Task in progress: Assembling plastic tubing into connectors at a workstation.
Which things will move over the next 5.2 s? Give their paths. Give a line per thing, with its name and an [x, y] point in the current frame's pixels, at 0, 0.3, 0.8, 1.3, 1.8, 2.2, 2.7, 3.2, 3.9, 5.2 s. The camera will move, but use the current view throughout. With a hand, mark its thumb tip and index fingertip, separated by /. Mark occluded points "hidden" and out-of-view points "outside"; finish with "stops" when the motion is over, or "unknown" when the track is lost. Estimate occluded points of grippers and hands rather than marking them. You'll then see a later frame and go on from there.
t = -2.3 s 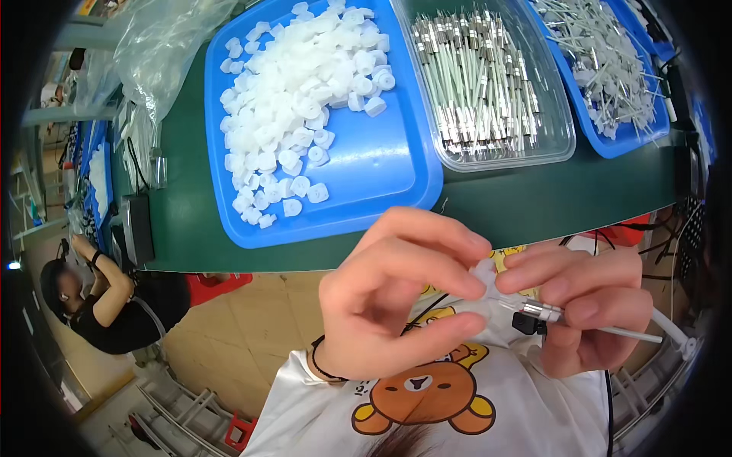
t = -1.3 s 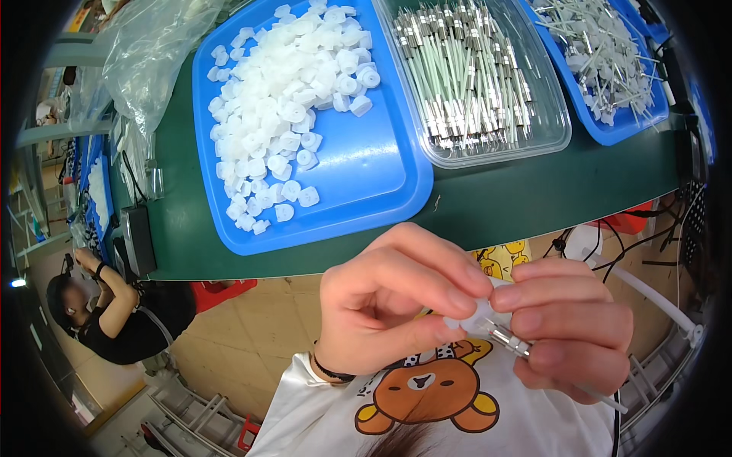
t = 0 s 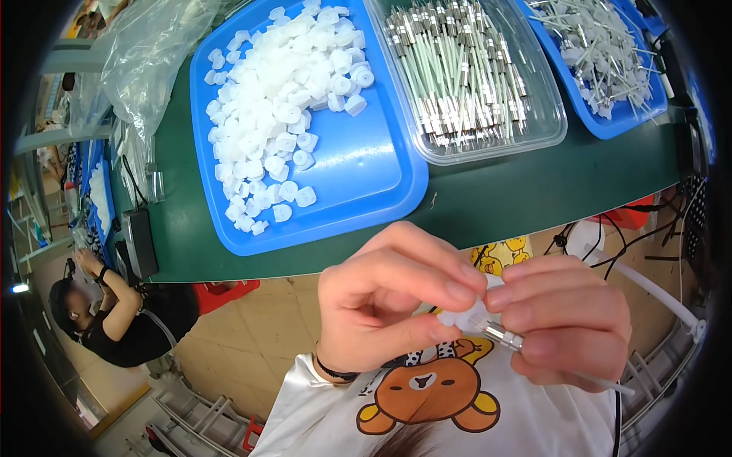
white plastic cap: [471, 316] [458, 312] [463, 300] [467, 287] [471, 276] [483, 279] [581, 129] hidden hidden hidden
thin tube with metal connector: [549, 355] [530, 353] [540, 369] [549, 350] [534, 271] [520, 228] [632, 132] hidden hidden hidden
white plastic cap: [355, 105] [355, 105] [355, 105] [355, 105] [355, 105] [355, 105] [355, 105] [355, 105] hidden [393, 157]
thin tube with metal connector: hidden hidden hidden hidden hidden hidden hidden hidden [450, 60] [498, 136]
left hand: [459, 332]/[440, 298] [459, 333]/[442, 299] [474, 348]/[453, 339] [477, 338]/[462, 323] [467, 287]/[471, 242] [461, 285]/[471, 243] [419, 253]/[418, 200] [310, 163]/[307, 141] [335, 126]/[322, 108] [472, 133]/[465, 118]
right hand: [499, 365]/[527, 350] [486, 361]/[517, 344] [489, 375]/[518, 361] [493, 354]/[518, 343] [495, 293]/[512, 256] [516, 246]/[501, 228] [622, 138]/[605, 110] [522, 54]/[469, 18] [521, 31]/[499, 9] [521, 182]/[505, 153]

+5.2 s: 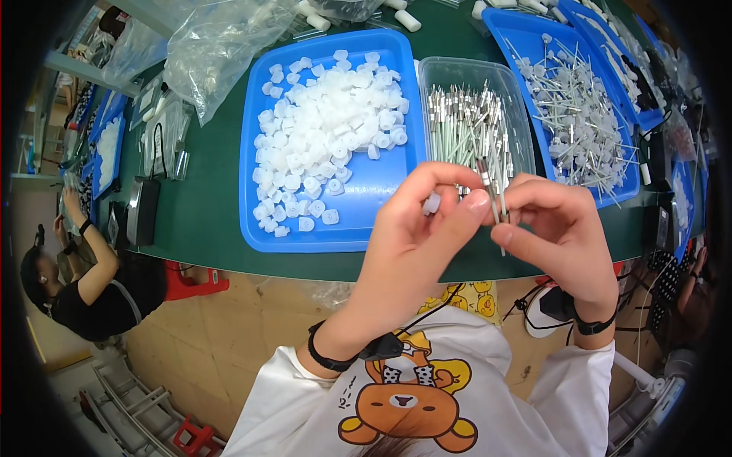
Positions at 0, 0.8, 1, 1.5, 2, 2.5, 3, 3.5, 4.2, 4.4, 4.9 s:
white plastic cap: [431, 205] [442, 247] [437, 241] [425, 227] [458, 252] [461, 281] [481, 305] [474, 310] [473, 308] [469, 301] [465, 296]
thin tube with metal connector: [493, 206] [504, 260] [550, 275] [573, 223] [584, 285] [577, 309] [568, 337] [566, 367] [546, 357] [543, 354] [538, 347]
thin tube with metal connector: [503, 208] [507, 271] [556, 282] [576, 225] [587, 288] [580, 312] [572, 340] [566, 370] [546, 361] [544, 357] hidden
left hand: [479, 201]/[476, 190] [487, 236]/[497, 242] [490, 253]/[506, 237] [426, 239]/[434, 180] [445, 269]/[449, 225] [462, 311]/[455, 257] [471, 326]/[464, 280] [454, 319]/[467, 291] [448, 309]/[475, 291] [447, 300]/[472, 285] [449, 294]/[472, 280]
right hand: [501, 236]/[494, 216] [517, 258]/[513, 241] [535, 260]/[546, 247] [565, 225]/[566, 208] [542, 298]/[584, 272] [564, 343]/[581, 308] [550, 375]/[572, 341] [539, 394]/[562, 368] [520, 381]/[549, 356] [515, 377]/[546, 350] [513, 367]/[541, 342]

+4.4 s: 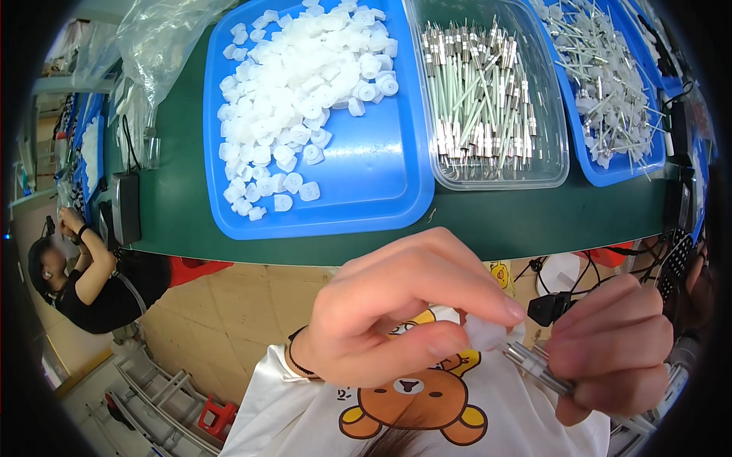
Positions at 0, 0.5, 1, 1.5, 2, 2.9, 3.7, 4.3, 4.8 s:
white plastic cap: [486, 332] [481, 323] [495, 321] [499, 299] [519, 291] [499, 314] [475, 305] hidden hidden
thin tube with metal connector: [572, 392] [567, 383] [556, 371] [552, 348] [580, 227] [572, 262] [550, 265] [662, 106] hidden
thin tube with metal connector: [572, 396] hidden hidden hidden [583, 230] [576, 265] [553, 268] [683, 115] [653, 193]
left hand: [454, 339]/[491, 303] [457, 331]/[492, 293] [472, 348]/[495, 277] [498, 320]/[492, 267] [493, 323]/[490, 256] [480, 300]/[470, 275] [479, 286]/[464, 270] [383, 197]/[375, 177] [358, 115]/[347, 108]
right hand: [533, 416]/[576, 389] [533, 405]/[572, 378] [522, 394]/[560, 371] [536, 365]/[571, 346] [585, 201]/[569, 205] [568, 286]/[562, 244] [549, 283]/[533, 257] [671, 119]/[669, 108] [615, 206]/[622, 175]

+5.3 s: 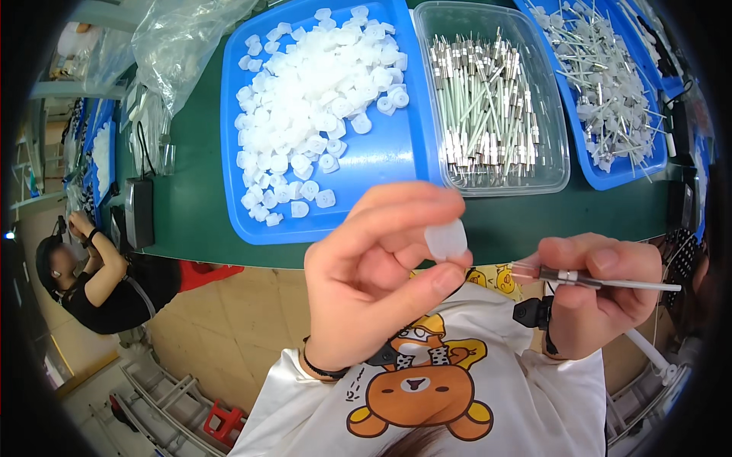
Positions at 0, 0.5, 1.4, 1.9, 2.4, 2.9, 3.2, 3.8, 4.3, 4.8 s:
thin tube with metal connector: [600, 282] [591, 297] [588, 334] [577, 357] [557, 357] [548, 366] [543, 381] [546, 375] [549, 373] [573, 264]
white plastic cap: [446, 239] [462, 269] [474, 299] [467, 326] [469, 308] [467, 310] [468, 315] [481, 318] [510, 315] [537, 310]
left hand: [452, 271]/[438, 196] [435, 279]/[446, 250] [455, 298]/[477, 277] [449, 278]/[483, 330] [420, 216]/[462, 336] [424, 260]/[484, 325] [432, 272]/[478, 327] [462, 279]/[474, 328] [480, 309]/[476, 333] [524, 375]/[502, 267]
right hand: [553, 310]/[595, 246] [563, 315]/[589, 268] [521, 375]/[576, 311] [508, 387]/[560, 334] [495, 382]/[542, 329] [487, 400]/[534, 340] [477, 399]/[532, 352] [480, 387]/[535, 350] [476, 384]/[536, 351] [582, 276]/[555, 255]

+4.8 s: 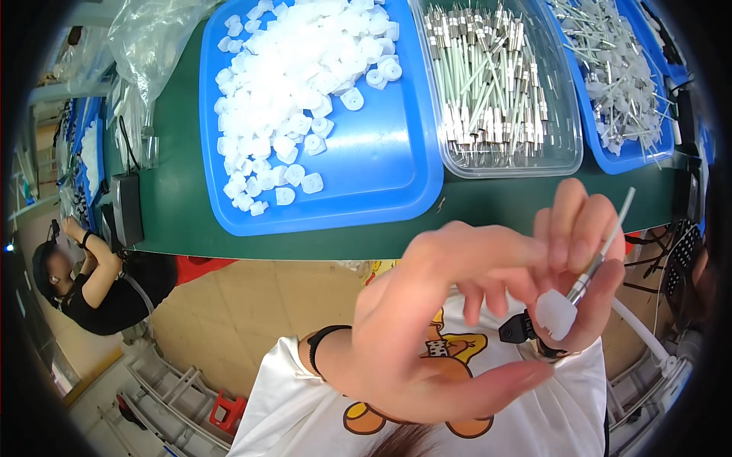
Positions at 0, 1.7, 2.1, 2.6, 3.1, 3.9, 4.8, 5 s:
thin tube with metal connector: [596, 260] [687, 128] hidden hidden hidden hidden hidden hidden
pair of thin tubes with metal connectors: hidden hidden hidden hidden hidden outside [640, 165] [638, 183]
left hand: [538, 388]/[517, 262] [365, 192]/[364, 161] [354, 167]/[352, 153] [355, 167]/[352, 159] [356, 166]/[353, 154] [359, 164]/[356, 156] [375, 131]/[373, 123] [354, 118]/[345, 110]
right hand: [609, 276]/[574, 248] [669, 122]/[672, 108] [593, 54]/[569, 22] [507, 46]/[475, 30] [508, 41]/[492, 27] [543, 18]/[548, 13] [624, 181]/[611, 137] [634, 205]/[617, 165]

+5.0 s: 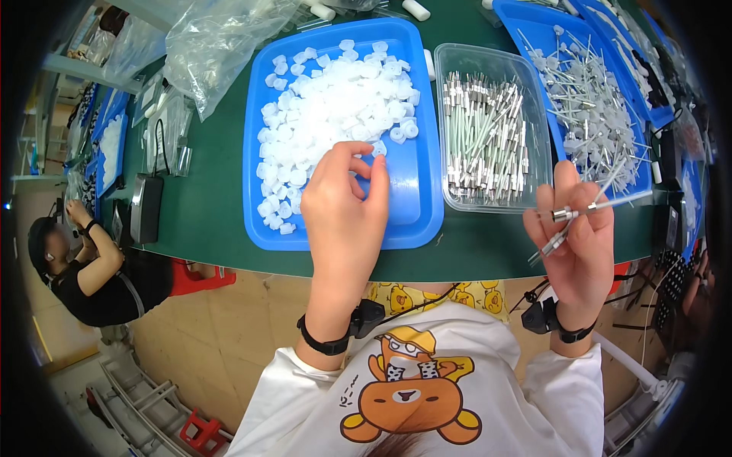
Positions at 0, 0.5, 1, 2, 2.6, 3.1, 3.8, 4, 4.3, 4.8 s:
pair of thin tubes with metal connectors: [583, 213] [590, 228] [599, 272] [579, 347] [574, 344] [562, 338] [558, 338] [553, 339] [550, 338] [543, 343]
white plastic cap: [377, 149] [376, 149] [451, 236] [499, 321] [492, 322] [486, 318] [480, 317] [479, 316] [479, 313] [475, 330]
left hand: [377, 166]/[371, 158] [376, 166]/[369, 157] [445, 241]/[434, 217] [479, 347]/[476, 296] [481, 347]/[454, 318] [462, 328]/[451, 310] [454, 335]/[435, 314] [455, 333]/[436, 308] [475, 338]/[443, 302] [465, 355]/[444, 318]
right hand: [581, 228]/[567, 201] [589, 246]/[580, 229] [576, 287]/[580, 291] [525, 381]/[556, 359] [514, 373]/[541, 353] [501, 372]/[542, 353] [497, 365]/[521, 356] [493, 363]/[516, 358] [485, 361]/[511, 352] [482, 358]/[493, 353]

